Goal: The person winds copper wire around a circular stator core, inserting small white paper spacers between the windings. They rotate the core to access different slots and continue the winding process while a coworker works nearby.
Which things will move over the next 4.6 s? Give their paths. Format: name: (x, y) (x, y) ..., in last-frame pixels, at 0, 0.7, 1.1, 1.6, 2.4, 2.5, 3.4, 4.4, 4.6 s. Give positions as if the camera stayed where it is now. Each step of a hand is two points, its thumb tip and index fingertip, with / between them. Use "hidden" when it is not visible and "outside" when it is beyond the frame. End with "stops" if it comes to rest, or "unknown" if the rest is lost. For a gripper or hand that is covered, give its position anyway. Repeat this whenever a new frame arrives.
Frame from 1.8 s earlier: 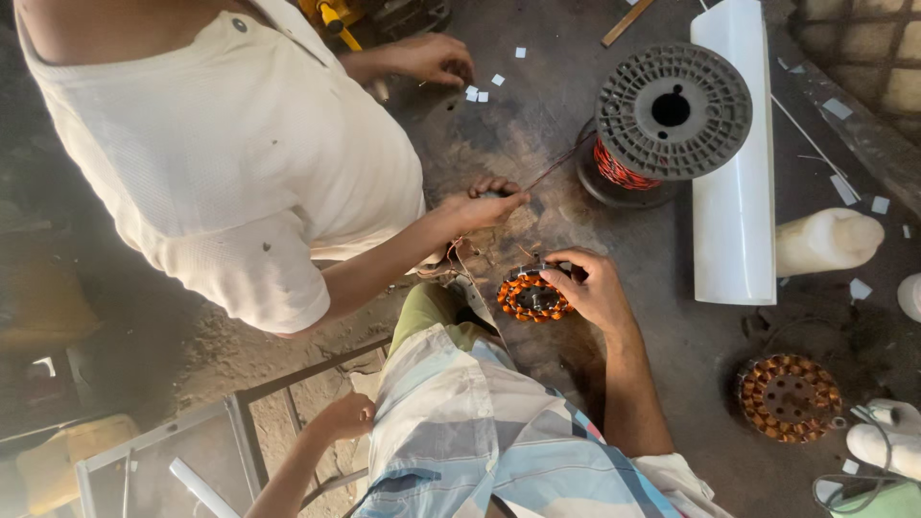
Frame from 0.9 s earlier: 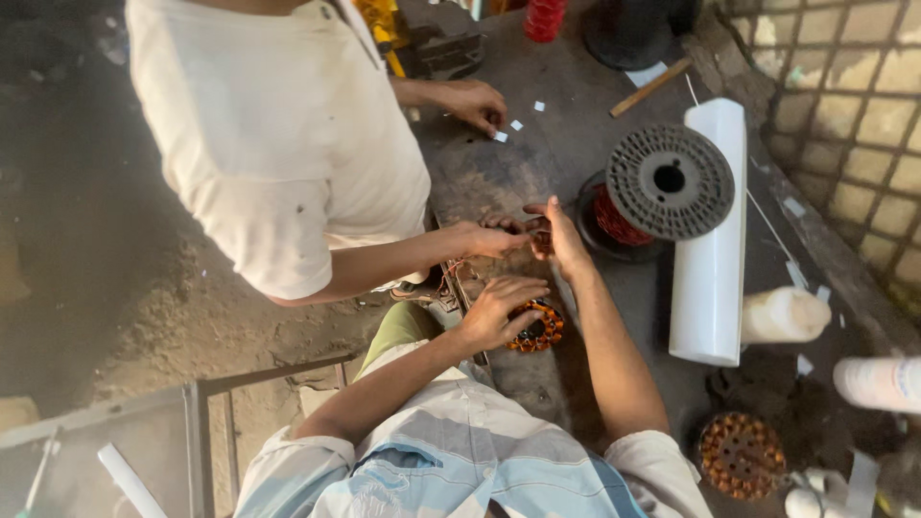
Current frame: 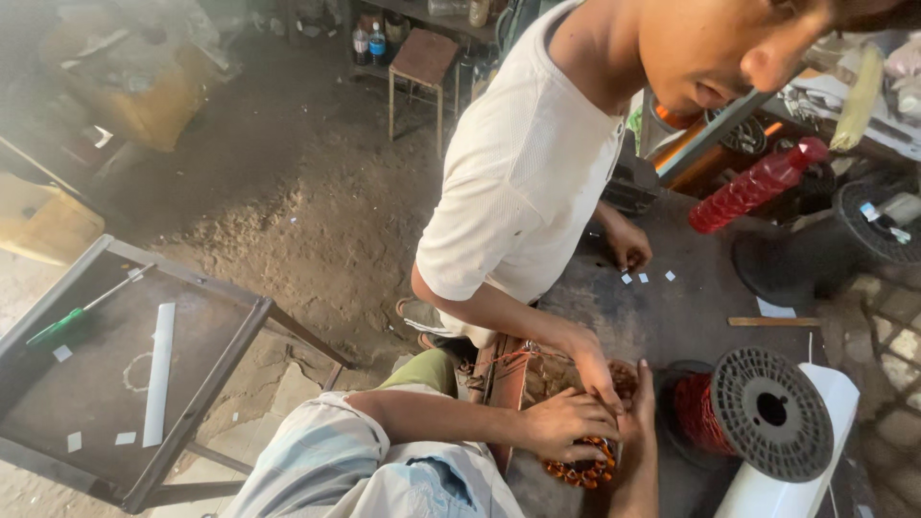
copper-wound stator core: (580, 456) (583, 463) (583, 460) (584, 466) (580, 459) (582, 452) (577, 438) stops
small white paper spacer: hidden hidden hidden hidden (603, 356) (603, 356) (603, 356) (619, 400) (615, 398)
left hand: (597, 464)/(616, 441) (599, 471)/(618, 450) (599, 468)/(618, 447) (601, 475)/(620, 454) (590, 464)/(616, 437) (590, 455)/(610, 441) (592, 446)/(608, 424) (587, 440)/(595, 416) (585, 444)/(592, 417)
right hand: (645, 363)/(614, 365) (615, 382)/(607, 386) (638, 371)/(611, 378) (613, 370)/(606, 370) (627, 408)/(624, 401) (623, 412)/(621, 407) (591, 400)/(594, 390) (613, 420)/(621, 402) (603, 415)/(615, 396)

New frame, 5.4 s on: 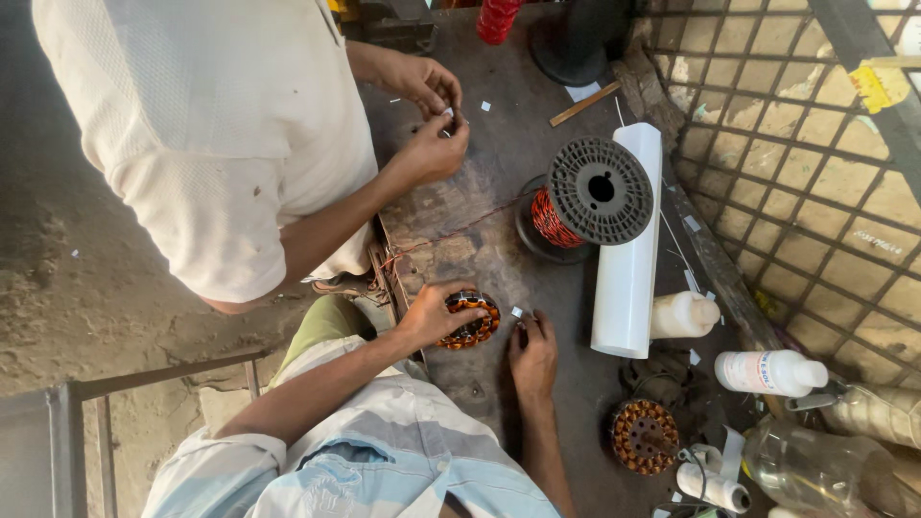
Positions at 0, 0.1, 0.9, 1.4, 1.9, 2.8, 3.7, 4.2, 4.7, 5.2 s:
small white paper spacer: hidden hidden (512, 322) (490, 316) (488, 311) (491, 318) (494, 304) stops
right hand: (519, 328)/(525, 313) (520, 330)/(526, 315) (512, 322)/(515, 318) (489, 317)/(493, 309) (488, 313)/(498, 296) (491, 317)/(498, 303) (496, 308)/(498, 307) stops

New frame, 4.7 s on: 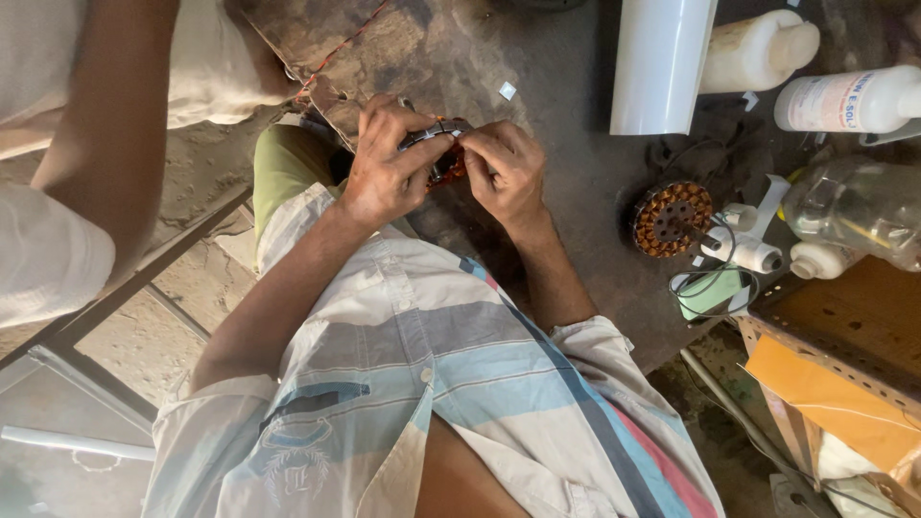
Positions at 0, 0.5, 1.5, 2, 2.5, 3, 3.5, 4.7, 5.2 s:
copper-wound stator core: (439, 150) (439, 152) (438, 157) (439, 158) (439, 159) (434, 156) (426, 155) (455, 180) (446, 164)
small white paper spacer: outside outside outside outside outside outside outside (481, 174) (460, 176)
left hand: (430, 153)/(448, 140) (432, 155)/(445, 142) (436, 155)/(439, 139) (437, 157)/(433, 136) (435, 159)/(428, 137) (427, 157)/(420, 114) (425, 156)/(410, 112) (443, 172)/(450, 121) (431, 160)/(415, 105)
right hand: (468, 141)/(463, 134) (468, 138)/(464, 135) (457, 138)/(462, 122) (452, 142)/(459, 131) (447, 137)/(456, 132) (450, 120)/(457, 112) outside (482, 140)/(484, 120) (460, 142)/(467, 116)

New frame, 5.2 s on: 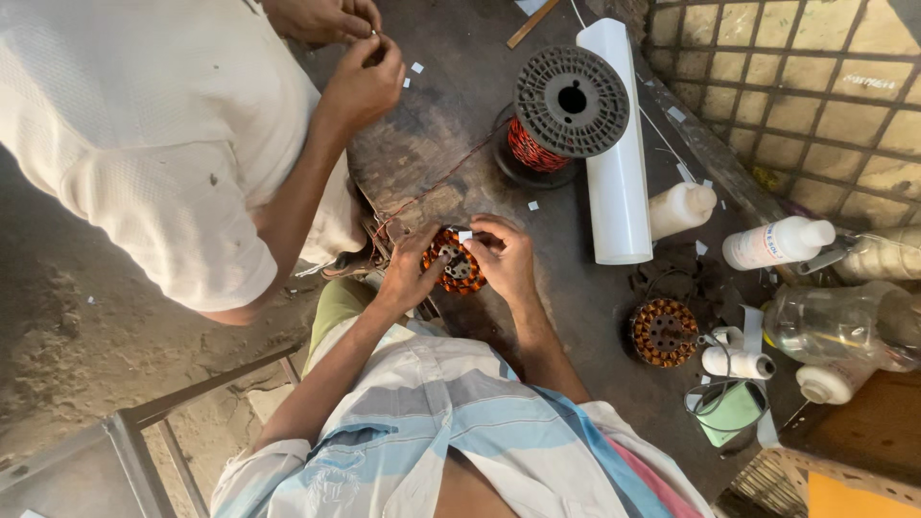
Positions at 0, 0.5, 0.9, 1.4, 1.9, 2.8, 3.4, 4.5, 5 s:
copper-wound stator core: (456, 262) (447, 249) (442, 247) (442, 247) (442, 247) (442, 247) (442, 247) (444, 263) (448, 273)
small white paper spacer: (465, 236) (458, 238) (447, 266) (446, 275) (439, 279) (443, 275) (439, 223) (493, 257) (478, 252)
left hand: (445, 260)/(435, 225) (438, 245)/(423, 212) (440, 266)/(446, 259) (443, 283)/(438, 276) (435, 280)/(437, 277) (429, 285)/(439, 272) (439, 227)/(443, 213) (455, 273)/(465, 236) (464, 277)/(458, 246)
right hand: (466, 241)/(470, 224) (460, 242)/(463, 234) (453, 269)/(454, 261) (450, 282)/(451, 277) (449, 287)/(446, 280) (447, 279)/(449, 272) (446, 222)/(452, 218) (495, 260)/(496, 251) (480, 258)/(479, 248)

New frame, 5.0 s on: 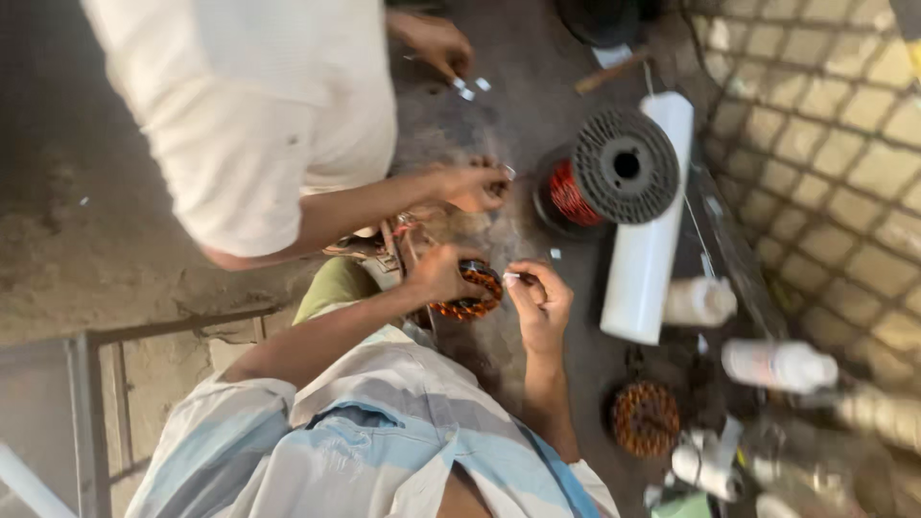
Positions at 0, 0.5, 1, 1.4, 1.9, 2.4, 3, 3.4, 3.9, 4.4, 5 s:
copper-wound stator core: (466, 288) (462, 304) (459, 296) (477, 279) (481, 281) (478, 279) (481, 270) stops
small white paper spacer: (511, 276) (373, 285) (11, 309) (407, 327) (500, 289) (496, 282) (491, 274) (491, 277) (500, 255) (493, 255) (491, 252)
left hand: (483, 296)/(484, 265) (488, 301)/(480, 262) (486, 295)/(488, 256) (482, 290)/(492, 262) (478, 279)/(482, 255) (478, 277)/(484, 261) (476, 271)/(478, 256) stops
right hand: (509, 282)/(511, 273) (342, 241)/(292, 194) (64, 289)/outside (409, 328)/(403, 318) (500, 290)/(509, 272) (489, 285)/(496, 259) (491, 277)/(496, 262) (490, 275)/(494, 252) (503, 257)/(505, 255) (499, 254)/(499, 251) (498, 256)/(497, 251)

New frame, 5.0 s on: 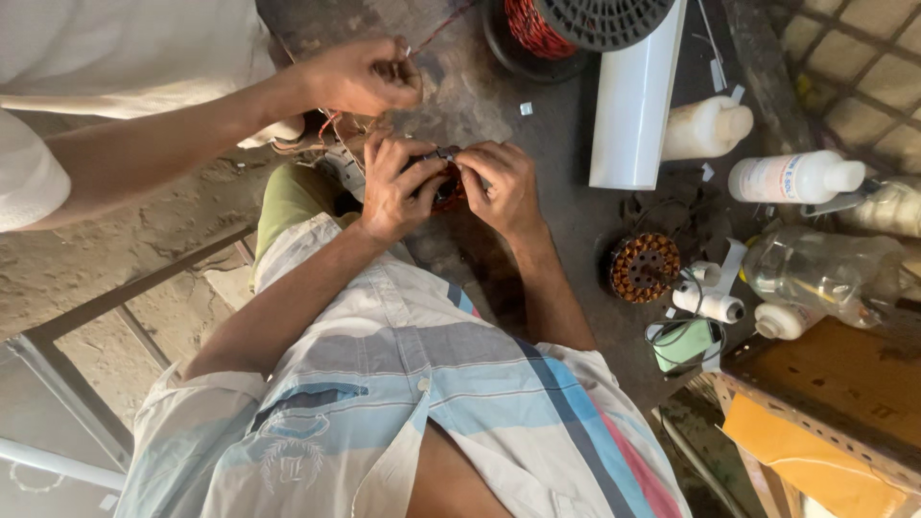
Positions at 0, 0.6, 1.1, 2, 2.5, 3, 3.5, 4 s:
small white paper spacer: (407, 52) (407, 52) (407, 52) (407, 52) (407, 52) (455, 93) (499, 131) (488, 180)
left hand: (441, 177)/(441, 164) (447, 188)/(448, 171) (443, 189)/(444, 178) (445, 184)/(448, 151) (450, 184)/(461, 146) (453, 174)/(445, 147) (450, 188)/(461, 152) (450, 173)/(447, 143)
right hand: (462, 161)/(459, 156) (461, 169)/(461, 160) (456, 168)/(459, 156) (431, 61)/(424, 37) (439, 70)/(436, 57) (458, 92)/(462, 91) (491, 132)/(494, 124) (477, 187)/(472, 161)

